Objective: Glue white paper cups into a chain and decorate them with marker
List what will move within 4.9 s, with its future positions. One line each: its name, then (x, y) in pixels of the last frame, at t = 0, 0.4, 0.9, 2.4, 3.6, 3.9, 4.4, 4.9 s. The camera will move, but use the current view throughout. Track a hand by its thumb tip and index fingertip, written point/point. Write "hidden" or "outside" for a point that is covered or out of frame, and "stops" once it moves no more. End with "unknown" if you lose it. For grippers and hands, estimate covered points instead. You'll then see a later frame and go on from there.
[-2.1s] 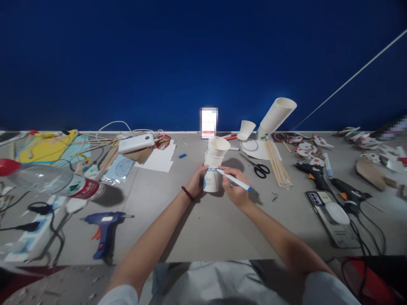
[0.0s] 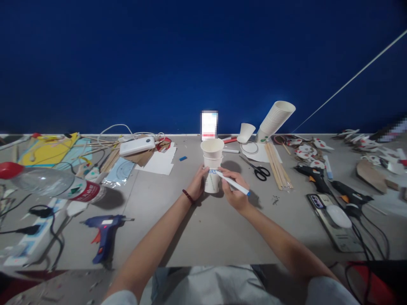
left hand: (211, 166)/(212, 159) (211, 167)/(212, 159) (211, 167)/(212, 160) (211, 167)/(213, 158) (210, 167)/(212, 159) (210, 167)/(215, 165) stops

